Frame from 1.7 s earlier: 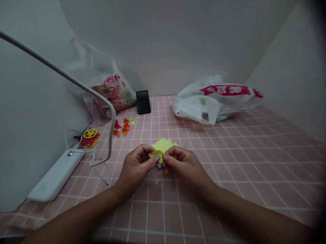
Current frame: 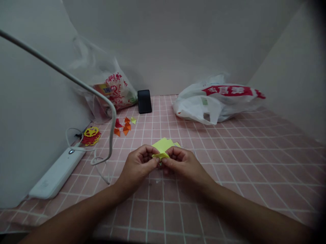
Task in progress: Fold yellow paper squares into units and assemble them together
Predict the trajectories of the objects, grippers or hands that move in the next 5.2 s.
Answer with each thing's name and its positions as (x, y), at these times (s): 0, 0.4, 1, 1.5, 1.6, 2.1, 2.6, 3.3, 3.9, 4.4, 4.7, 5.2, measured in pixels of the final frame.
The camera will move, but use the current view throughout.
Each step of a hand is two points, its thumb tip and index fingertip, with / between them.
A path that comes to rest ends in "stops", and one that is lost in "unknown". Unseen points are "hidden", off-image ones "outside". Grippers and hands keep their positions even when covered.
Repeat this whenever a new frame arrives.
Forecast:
left hand: (162, 159)/(158, 155) (159, 155)/(156, 153) (162, 157)/(159, 154) (163, 161)/(161, 155) (163, 161)/(161, 155) (163, 158)/(160, 158) (162, 158)/(161, 159) stops
right hand: (160, 159)/(164, 161) (165, 153)/(169, 153) (162, 156)/(168, 158) (165, 155)/(169, 158) (165, 155)/(169, 158) (166, 157)/(165, 159) (166, 157)/(163, 161) (163, 155)/(165, 158) (162, 158)/(163, 160) stops

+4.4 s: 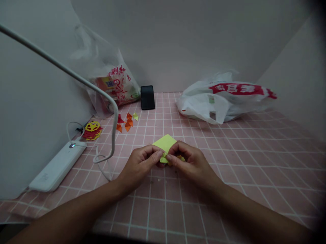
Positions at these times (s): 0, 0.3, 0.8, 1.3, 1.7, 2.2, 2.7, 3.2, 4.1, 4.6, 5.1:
left hand: (165, 153)/(168, 159) (166, 155)/(166, 158) (165, 153)/(166, 158) (166, 154)/(167, 159) (165, 154)/(165, 158) (165, 154)/(165, 157) (167, 155)/(165, 157) (163, 150)/(161, 153) (162, 148)/(159, 152) (165, 151)/(163, 156) (168, 158)/(166, 153)
right hand: (167, 155)/(170, 160) (167, 154)/(171, 160) (167, 153)/(169, 160) (168, 154)/(171, 160) (169, 152)/(170, 159) (167, 154)/(166, 160) (168, 154)/(171, 161) (166, 154)/(169, 156) (169, 151)/(170, 149) (166, 154)/(169, 157) (167, 153)/(172, 156)

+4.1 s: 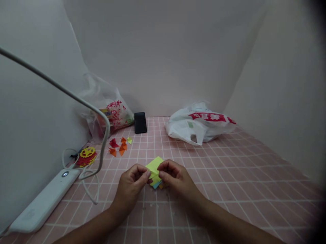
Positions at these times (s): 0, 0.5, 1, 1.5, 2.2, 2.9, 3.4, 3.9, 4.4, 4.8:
left hand: (152, 171)/(150, 175) (154, 174)/(154, 179) (157, 180)/(156, 175) (157, 183)/(157, 179) (157, 182)/(156, 180) (158, 182)/(156, 181) (155, 174)/(157, 181) (156, 175)/(154, 179) (154, 174)/(155, 175) (156, 176)/(156, 176)
right hand: (158, 174)/(159, 171) (156, 177)/(159, 179) (157, 176)/(161, 178) (158, 175)/(161, 181) (156, 178)/(160, 184) (158, 177)/(161, 185) (157, 176)/(161, 182) (155, 177)/(159, 181) (156, 175)/(161, 178) (157, 176)/(161, 179)

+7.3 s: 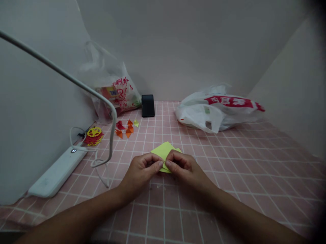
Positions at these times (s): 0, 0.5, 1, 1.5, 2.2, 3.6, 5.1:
small folded yellow paper: (165, 166) (164, 166) (164, 164) (162, 162) (164, 160) (161, 158) (166, 159)
left hand: (165, 162)/(164, 168) (165, 162)/(165, 168) (165, 159)/(164, 164) (162, 157)/(161, 161) stops
right hand: (165, 161)/(170, 170) (166, 162)/(170, 171) (168, 158)/(169, 168) (167, 162)/(168, 167) (165, 161)/(167, 164) (168, 161)/(165, 163) (170, 160)/(170, 163)

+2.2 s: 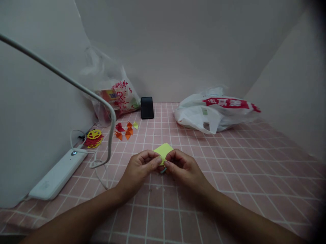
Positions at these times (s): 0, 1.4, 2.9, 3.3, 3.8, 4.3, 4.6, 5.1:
right hand: (164, 162)/(166, 165) (167, 162)/(164, 164) (168, 161)/(168, 164) (167, 161)/(168, 164) (166, 163)/(167, 167) (168, 161)/(170, 166) (169, 165)/(166, 168) (165, 168)/(161, 165)

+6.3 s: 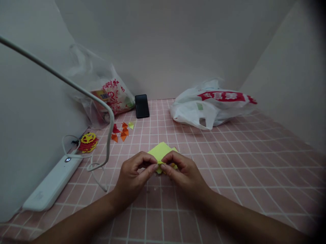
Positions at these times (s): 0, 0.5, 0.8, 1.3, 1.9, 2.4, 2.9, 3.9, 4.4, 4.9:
small folded yellow paper: (159, 167) (159, 169) (158, 172) (160, 164) (159, 164) (160, 166) (160, 165) (161, 171) (160, 163) (158, 159)
left hand: (156, 165)/(157, 165) (156, 166)/(155, 170) (156, 168)/(154, 165) (155, 164)/(156, 168) (152, 163)/(154, 163) (154, 164)/(157, 165) (155, 164)/(155, 166) (159, 168)/(157, 174) (155, 159)/(151, 167) (157, 163)/(157, 164)
right hand: (162, 165)/(163, 168) (161, 167)/(162, 172) (160, 168)/(161, 171) (164, 162)/(164, 165) (164, 162)/(164, 167) (163, 163)/(163, 167) (163, 162)/(163, 167) (162, 164)/(167, 173) (163, 157)/(168, 165) (161, 157)/(161, 168)

